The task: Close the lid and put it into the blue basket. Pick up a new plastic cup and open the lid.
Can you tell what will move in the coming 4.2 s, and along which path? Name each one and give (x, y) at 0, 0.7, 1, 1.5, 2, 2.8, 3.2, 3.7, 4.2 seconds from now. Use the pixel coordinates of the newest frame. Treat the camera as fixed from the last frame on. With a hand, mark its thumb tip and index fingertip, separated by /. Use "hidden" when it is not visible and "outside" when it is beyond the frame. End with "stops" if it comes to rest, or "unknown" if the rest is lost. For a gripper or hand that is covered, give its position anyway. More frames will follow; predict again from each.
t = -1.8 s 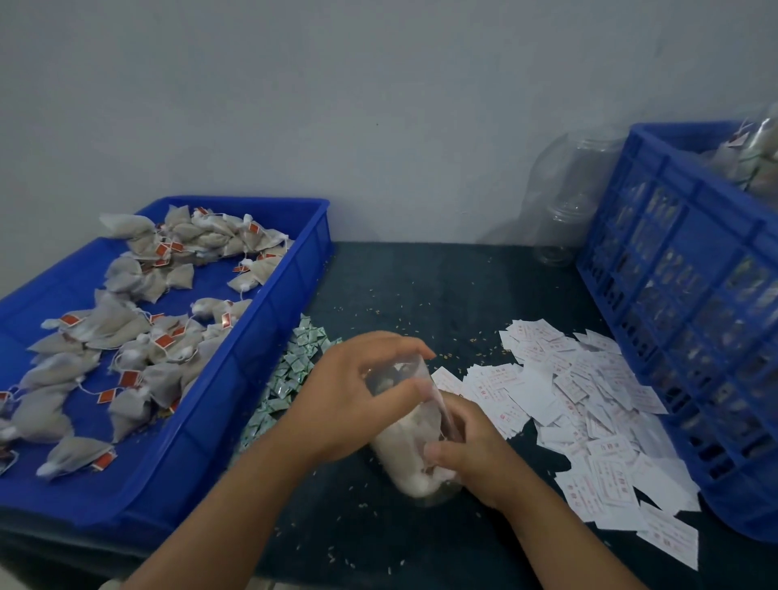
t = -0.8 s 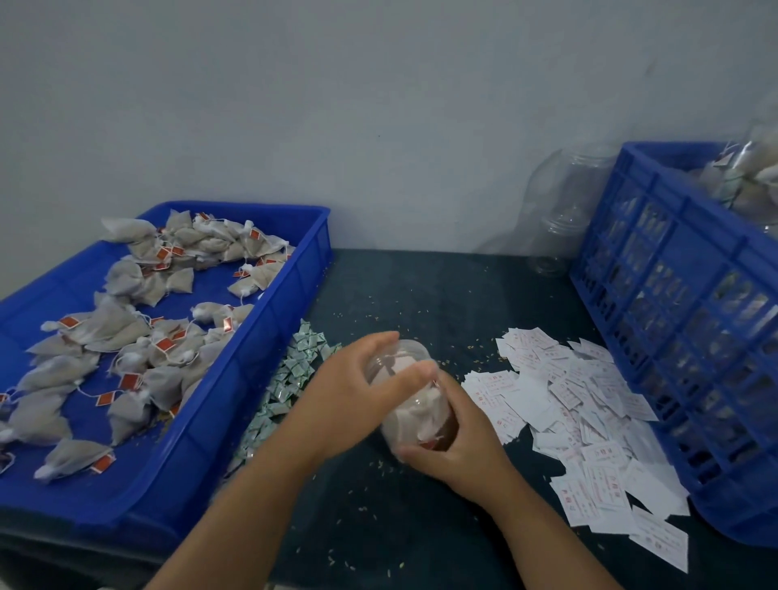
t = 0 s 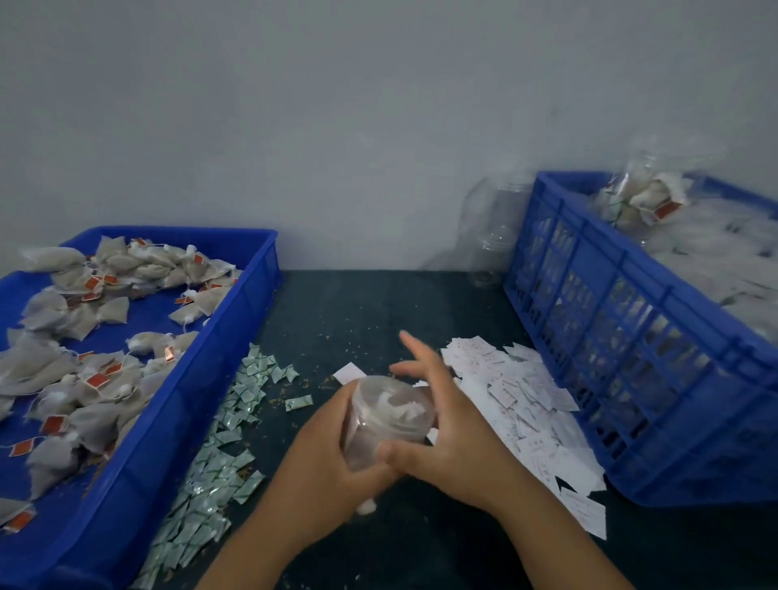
clear plastic jar: (383, 432) outside (751, 191) (724, 199) stops
clear round lid: (394, 405) outside outside (769, 148) (769, 148) hidden hidden hidden hidden
clear plastic jar: (503, 209) (503, 209) (503, 209) (503, 209) (503, 209) (492, 205) (443, 224) (430, 385) (435, 404)
clear round lid: (511, 184) (511, 184) (511, 184) (511, 184) (511, 184) (493, 181) (443, 198) (428, 352) (434, 391)
left hand: (408, 446)/(397, 384) (461, 402)/(457, 405) (463, 391)/(455, 394) (459, 398)/(451, 402) (456, 402)/(448, 409) (459, 396)/(441, 413) (447, 376)/(433, 406) (385, 354)/(386, 336) (459, 427)/(464, 353)
right hand: (363, 463)/(395, 337) (748, 161)/(769, 99) (711, 174)/(769, 124) (754, 126)/(769, 105) (496, 284)/(496, 280) (478, 197)/(502, 173) (435, 226)/(448, 188) (401, 396)/(459, 334) (399, 420)/(416, 364)

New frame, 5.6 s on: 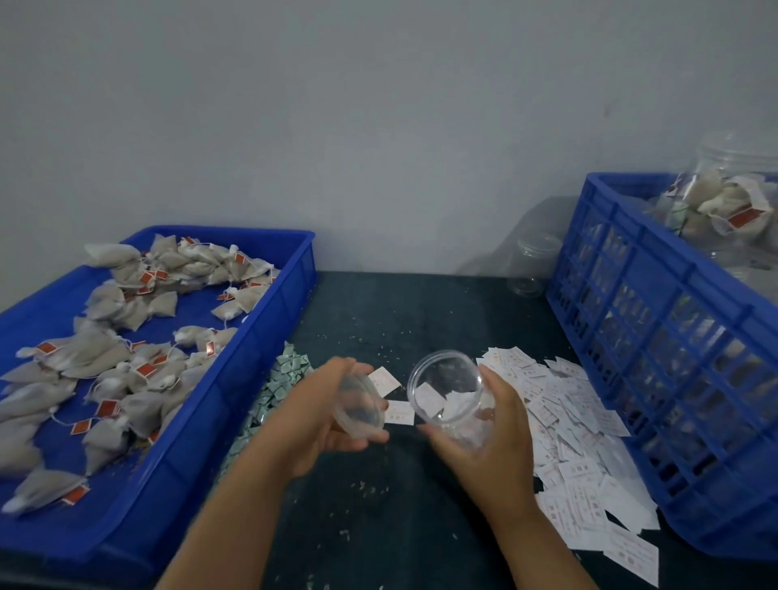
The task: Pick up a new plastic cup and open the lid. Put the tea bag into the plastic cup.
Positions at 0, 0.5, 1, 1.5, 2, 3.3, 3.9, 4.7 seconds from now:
clear plastic jar: (452, 401) (417, 428) (415, 427) (429, 420) (416, 429) (426, 425) (418, 426) (419, 425)
clear round lid: (359, 406) (379, 461) (365, 459) stops
bunch of white tea bags: hidden (194, 368) (186, 364) (170, 346) (216, 270) (425, 434) (420, 440) (420, 442)
bunch of white tea bags: hidden hidden hidden hidden hidden hidden (206, 351) (234, 292)
left hand: (356, 368)/(376, 375) (379, 431)/(368, 400) (162, 361)/(193, 329) (166, 345)/(170, 351) (220, 239)/(238, 242) (414, 423)/(447, 364) (208, 364)/(217, 357) (218, 276)/(244, 284)
right hand: (419, 427)/(473, 364) (399, 475)/(424, 388) (400, 475)/(416, 397) (419, 460)/(422, 396) (395, 477)/(419, 394) (401, 457)/(423, 391) (405, 471)/(419, 397) (409, 466)/(418, 397)

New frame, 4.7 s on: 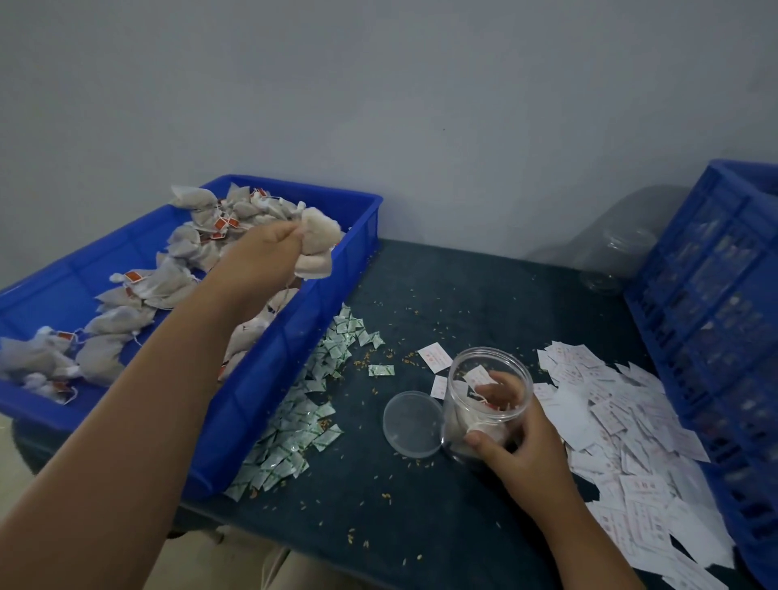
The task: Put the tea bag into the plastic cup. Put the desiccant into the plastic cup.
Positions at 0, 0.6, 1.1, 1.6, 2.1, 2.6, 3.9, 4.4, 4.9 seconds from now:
clear plastic jar: (484, 406) (487, 409) (487, 409) (482, 404) (484, 404) (489, 405) (488, 407) (564, 384) (549, 381)
bunch of white tea bags: (479, 423) (485, 427) (484, 429) (478, 428) (479, 429) (484, 431) (483, 434) (550, 406) (545, 405)
bunch of white tea bags: (312, 243) (484, 368) (499, 381) (478, 394) (480, 394) (487, 395) (479, 397) (561, 368) (543, 371)
green desiccant packet: (382, 370) hidden hidden hidden hidden hidden (510, 408) hidden hidden
left hand: (300, 225)/(323, 236) (506, 364)/(489, 339) (492, 373)/(514, 329) (456, 391)/(478, 392) (437, 381)/(442, 382) (494, 353)/(502, 331) (497, 405)/(498, 381) (448, 348)/(452, 354) (455, 395)/(442, 386)
right hand: (467, 445)/(482, 378) (463, 433)/(488, 375) (461, 434)/(488, 377) (464, 431)/(491, 375) (465, 432)/(489, 377) (465, 430)/(489, 377) (461, 434)/(489, 375) (537, 395)/(573, 356) (519, 397)/(560, 356)

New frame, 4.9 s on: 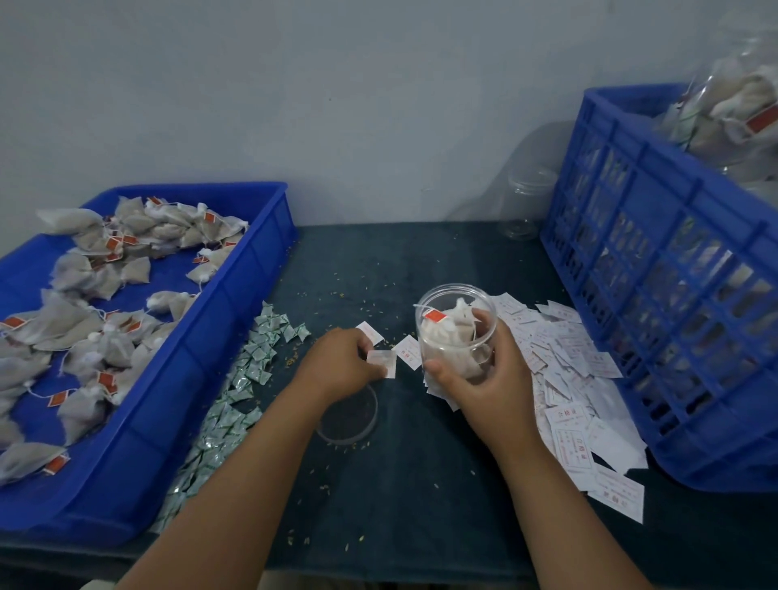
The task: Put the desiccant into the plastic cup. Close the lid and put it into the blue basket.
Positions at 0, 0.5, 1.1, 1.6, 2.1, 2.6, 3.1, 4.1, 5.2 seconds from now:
clear plastic jar: (456, 337) (441, 349) (431, 355) (426, 361) (407, 377) (427, 377) (427, 396) (428, 401) (421, 402)
clear round lid: (348, 415) (348, 415) (348, 415) (356, 421) (353, 327) (421, 357) (423, 367) (416, 373) (412, 363)
bunch of white tea bags: (456, 361) (439, 376) (430, 379) (426, 385) (419, 400) hidden hidden hidden hidden
bunch of white tea bags: (450, 328) (439, 352) (427, 350) (419, 355) (403, 372) hidden hidden hidden hidden
white paper slip with red print: (382, 362) (440, 349) (431, 358) (422, 364) (411, 382) hidden hidden hidden hidden
left hand: (385, 370)/(369, 364) (441, 326)/(435, 326) (379, 299)/(379, 303) (371, 417)/(333, 372) (360, 320)/(365, 307) (468, 380)/(440, 323) (468, 386)/(460, 365) (437, 351)/(428, 352) (459, 348)/(440, 347)
right hand: (427, 359)/(466, 310) (416, 374)/(447, 315) (410, 383)/(437, 324) (406, 393)/(430, 331) (392, 415)/(409, 335) (406, 400)/(409, 349) (406, 406)/(403, 357) (389, 425)/(399, 380) (395, 409)/(397, 353)

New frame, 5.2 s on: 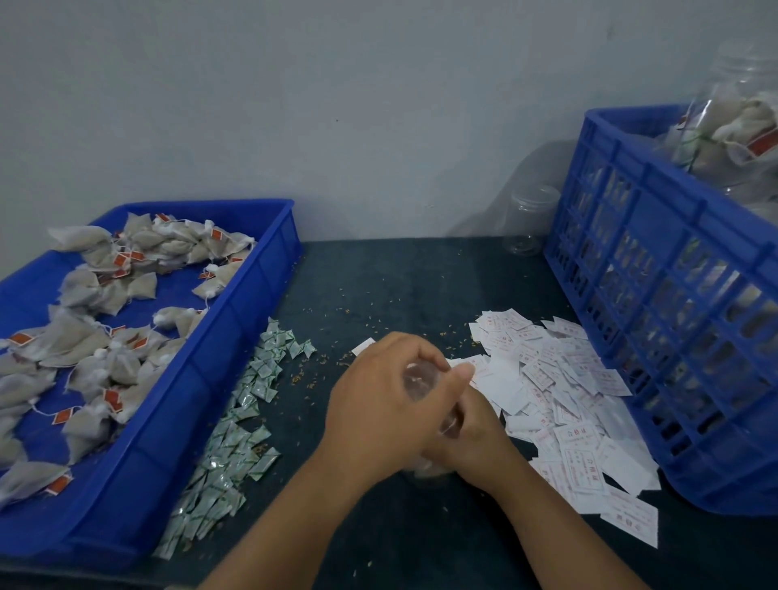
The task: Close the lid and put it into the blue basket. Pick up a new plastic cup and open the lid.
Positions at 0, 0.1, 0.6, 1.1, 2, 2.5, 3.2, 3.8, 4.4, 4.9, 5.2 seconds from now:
clear plastic jar: (430, 422) (435, 449) (424, 414) (426, 419) (428, 398) (413, 401) outside outside stops
clear round lid: (423, 383) (422, 395) (416, 385) (423, 383) (426, 362) (410, 377) outside outside outside hidden hidden
clear plastic jar: (529, 221) (529, 221) (529, 221) (529, 221) (529, 221) (529, 221) (529, 221) (529, 221) (529, 221) (509, 222) (483, 237)
clear round lid: (535, 197) (535, 197) (535, 197) (535, 197) (535, 197) (535, 197) (535, 197) (535, 197) (535, 197) (508, 202) (480, 213)
bunch of white tea bags: hidden (436, 472) hidden hidden hidden hidden outside outside outside hidden hidden
bunch of white tea bags: hidden (427, 445) hidden hidden (424, 373) (410, 383) outside outside outside hidden hidden
left hand: (470, 369)/(450, 366) (460, 389)/(456, 391) (459, 377)/(439, 357) (443, 383)/(454, 370) (455, 378)/(446, 339) (454, 399)/(443, 357) outside (593, 272)/(598, 255) (380, 358)/(373, 376) (380, 364)/(362, 389) (380, 363)/(368, 382)
right hand: (404, 429)/(405, 371) (408, 420)/(402, 384) (388, 448)/(391, 383) (397, 436)/(399, 377) (402, 422)/(417, 350) (390, 425)/(418, 343) outside outside (457, 275)/(484, 237) (493, 230)/(512, 214) (463, 227)/(492, 191)

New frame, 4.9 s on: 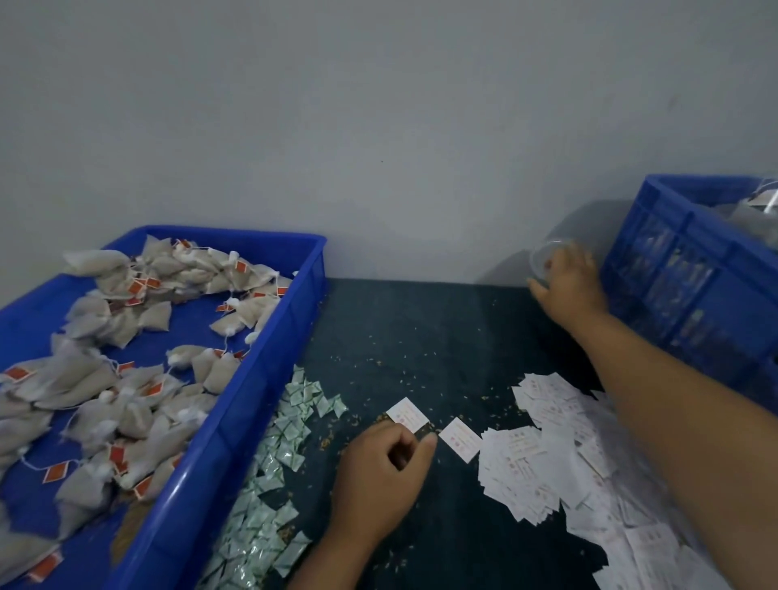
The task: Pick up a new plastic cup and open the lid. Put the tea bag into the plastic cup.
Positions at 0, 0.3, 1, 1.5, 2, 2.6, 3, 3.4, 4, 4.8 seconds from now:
clear plastic jar: (553, 277) (529, 294) (446, 472) (464, 496) (454, 499) (442, 495) (442, 488) (470, 469) (442, 497) (439, 492)
clear round lid: (554, 258) (529, 269) (448, 441) (472, 497) (438, 483) (418, 484) (400, 504) (367, 499) stops
left hand: (428, 437)/(406, 464) (429, 437)/(413, 457) (394, 411)/(420, 430) (519, 546)/(522, 443) (462, 436)/(420, 438) (458, 477)/(397, 440) (422, 438)/(407, 466) (366, 477)/(366, 452) (271, 360)/(280, 357) (167, 378)/(177, 368)
right hand: (537, 284)/(557, 270) (509, 281)/(542, 247) (406, 523)/(454, 410) (423, 517)/(452, 427) (412, 518)/(447, 437) (413, 509)/(455, 434) (412, 488)/(467, 431) (446, 501)/(463, 427) (428, 558)/(423, 464) (412, 549)/(422, 464)

